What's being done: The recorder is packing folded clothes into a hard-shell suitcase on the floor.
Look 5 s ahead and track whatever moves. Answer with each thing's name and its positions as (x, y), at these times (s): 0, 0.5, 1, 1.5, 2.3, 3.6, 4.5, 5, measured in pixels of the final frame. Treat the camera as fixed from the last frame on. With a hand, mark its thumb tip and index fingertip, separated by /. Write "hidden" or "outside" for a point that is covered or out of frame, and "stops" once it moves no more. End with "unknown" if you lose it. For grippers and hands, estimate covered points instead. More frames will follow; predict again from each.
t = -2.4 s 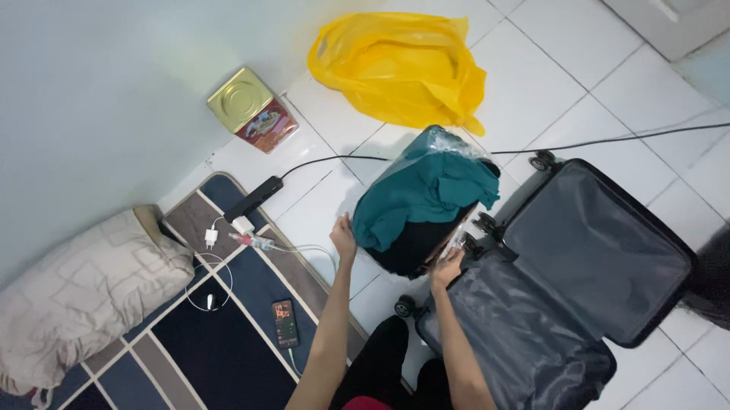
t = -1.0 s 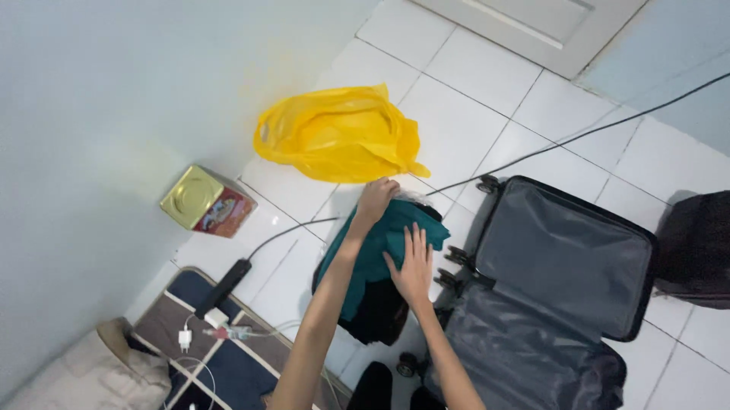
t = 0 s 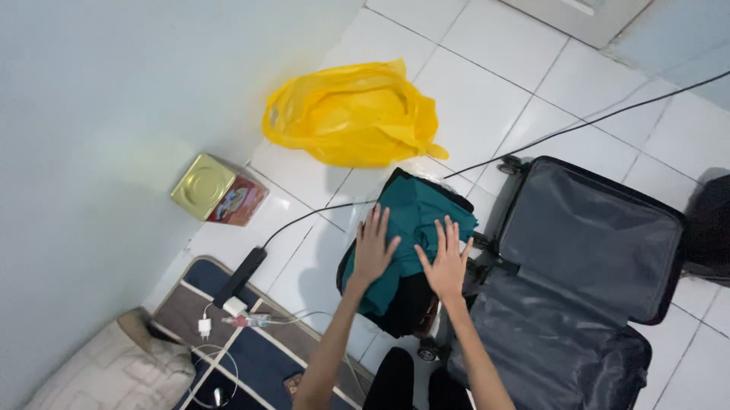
teal garment: (411, 233) (397, 240) (386, 261) (376, 287) (388, 282) (394, 284) (410, 295) (405, 295)
left hand: (398, 233)/(384, 207) (417, 307)/(399, 276) (402, 336)/(385, 303) (356, 328)/(352, 314) (334, 327)/(318, 314) (365, 310)/(339, 307) (375, 332)/(369, 316) (371, 327)/(369, 312)
right hand: (417, 245)/(437, 219) (426, 252)/(423, 215) (410, 244)/(399, 225) (398, 350)/(385, 318) (431, 271)/(436, 259) (425, 293)/(448, 265) (435, 301)/(434, 277) (442, 299)/(457, 280)

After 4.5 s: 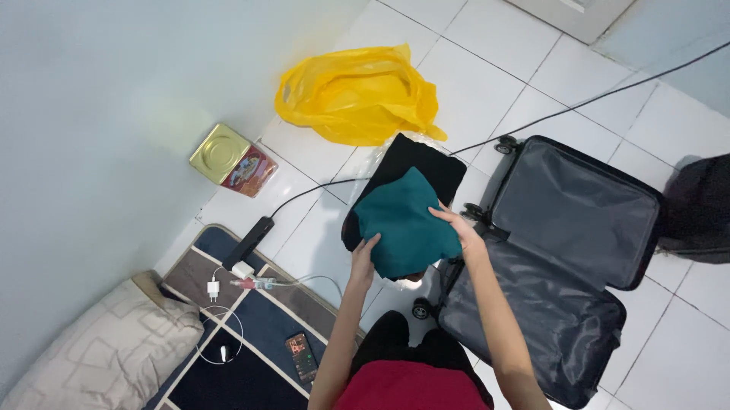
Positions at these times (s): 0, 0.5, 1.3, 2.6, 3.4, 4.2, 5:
teal garment: (407, 223) (403, 226) (419, 221) (421, 222) (403, 206) (402, 208) (407, 220)
left hand: (378, 234)/(372, 232) (376, 230)/(372, 229) (375, 226)/(378, 212) (389, 222)/(391, 212) (377, 242)/(378, 237) (391, 225)/(373, 215) (377, 204)/(358, 187)
right hand: (431, 208)/(430, 199) (436, 216)/(449, 207) (459, 201)/(459, 187) (448, 214)/(440, 209) (435, 217)/(447, 212) (434, 220)/(443, 211) (440, 212)/(456, 210)

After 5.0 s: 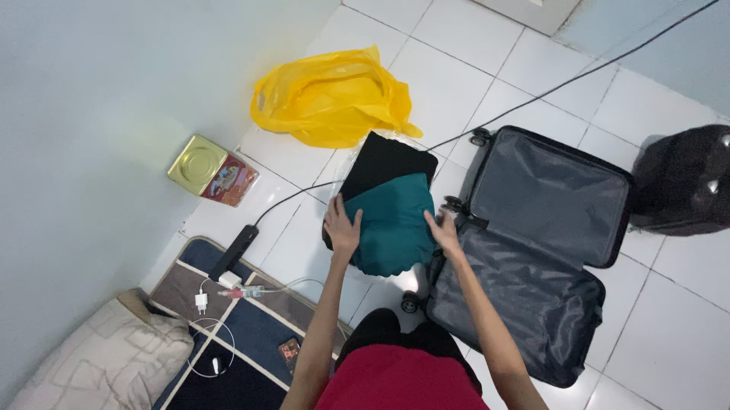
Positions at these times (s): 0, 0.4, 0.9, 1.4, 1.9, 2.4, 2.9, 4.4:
teal garment: (391, 223) (398, 227) (407, 220) (524, 232) (526, 272) (490, 271) (488, 265) (492, 264)
left hand: (360, 210)/(340, 195) (368, 211)/(365, 202) (388, 203)/(384, 196) (487, 236)/(490, 227) (503, 252)/(504, 244) (464, 271)/(468, 268) (471, 254)/(473, 237) (471, 275)/(473, 253)
right hand: (423, 213)/(438, 210) (414, 196)/(434, 182) (443, 190)/(446, 177) (558, 250)/(567, 245) (561, 281)/(567, 271) (509, 303)/(518, 295) (506, 275)/(522, 274) (481, 274)/(494, 263)

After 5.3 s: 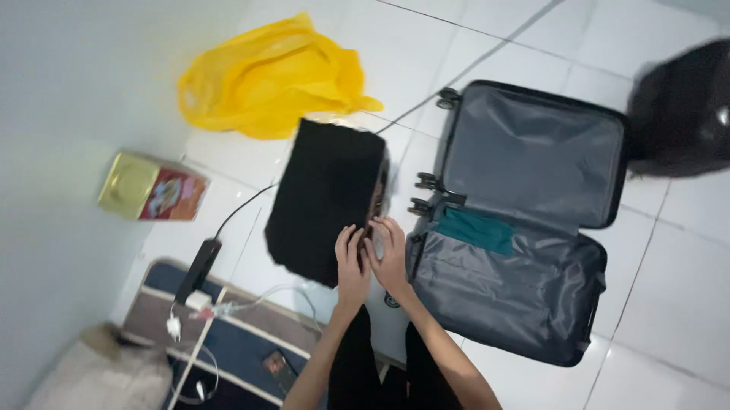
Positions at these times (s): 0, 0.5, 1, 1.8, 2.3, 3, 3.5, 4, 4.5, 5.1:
black garment: (325, 199) (325, 199) (325, 208) (337, 206) (326, 220) (339, 222) (342, 222) (345, 226) (435, 248) (493, 267)
left hand: (365, 249)/(361, 231) (329, 298)/(309, 261) (324, 301)/(291, 255) (311, 253)/(311, 234) (277, 201)/(289, 188) (297, 198)/(291, 191) (301, 199)/(285, 198) (304, 200)/(299, 193) (414, 215)/(397, 203) (474, 241)/(465, 227)
right hand: (369, 238)/(374, 221) (333, 297)/(309, 265) (344, 272)/(325, 253) (355, 251)/(352, 230) (349, 212)/(351, 205) (346, 199)/(361, 194) (350, 190)/(369, 183) (374, 210)/(381, 200) (460, 248)/(485, 232) (516, 265)/(528, 259)

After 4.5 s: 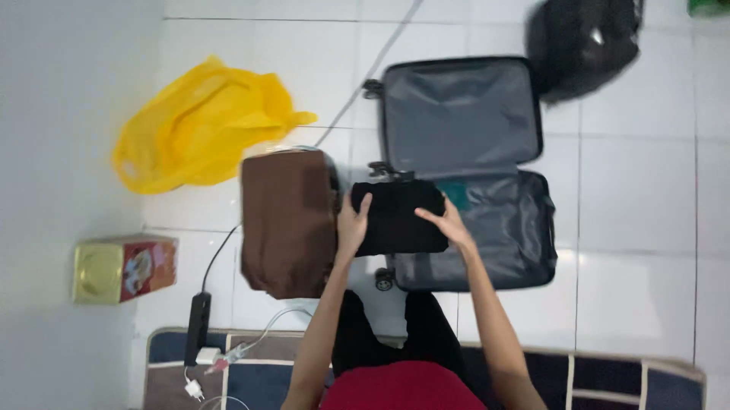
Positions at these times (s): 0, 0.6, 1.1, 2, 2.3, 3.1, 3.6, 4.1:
black garment: (398, 216) (460, 216) (444, 214) (449, 222) stops
left hand: (368, 192)/(352, 188) (434, 200)/(423, 191) (420, 201)/(414, 189) (443, 225)/(432, 206) (442, 224)/(434, 209) (443, 234)/(435, 214) (447, 239)/(431, 217) (444, 248)/(437, 222)
right hand: (418, 208)/(437, 188) (475, 208)/(485, 201) (460, 215)/(476, 200) (451, 214)/(458, 199) (464, 223)/(483, 214) (452, 234)/(467, 219) (454, 231)/(473, 211) (454, 234)/(482, 220)

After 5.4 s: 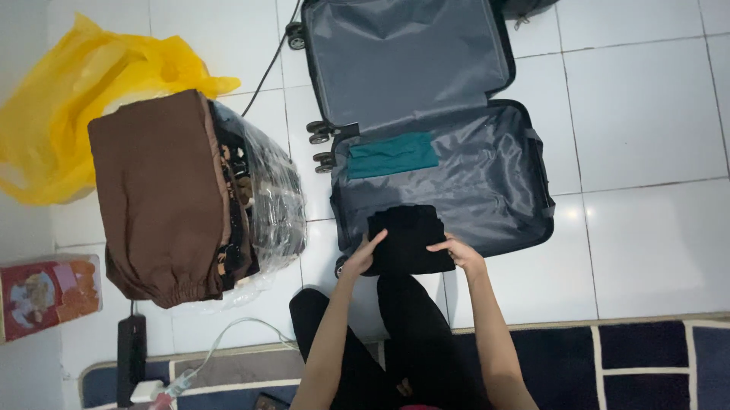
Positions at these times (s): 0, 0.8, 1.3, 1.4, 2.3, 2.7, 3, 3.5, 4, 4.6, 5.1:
black garment: (408, 240) (394, 245) (395, 238) (396, 240) (381, 291) stops
stack of folded clothes in clear plastic: (188, 198) (188, 198) (188, 198) (188, 198) (188, 198) (188, 198) (188, 198) (221, 204) (235, 212) (257, 249) (283, 281)
left hand: (384, 239)/(375, 225) (368, 242)/(355, 226) (383, 251)/(373, 233) (383, 249)/(374, 233) (237, 290)/(181, 271) (222, 305)/(198, 282) (235, 318)/(167, 300) (247, 282)/(202, 300) (258, 297)/(250, 281) (306, 324)/(294, 309) (341, 373)/(342, 380)
right hand: (428, 249)/(425, 236) (414, 250)/(421, 237) (391, 248)/(393, 222) (391, 247)/(391, 222) (247, 283)/(202, 257) (241, 298)/(196, 275) (244, 303)/(207, 260) (287, 248)/(283, 236) (312, 244)/(304, 239) (331, 256)/(321, 249) (367, 293)/(368, 275)

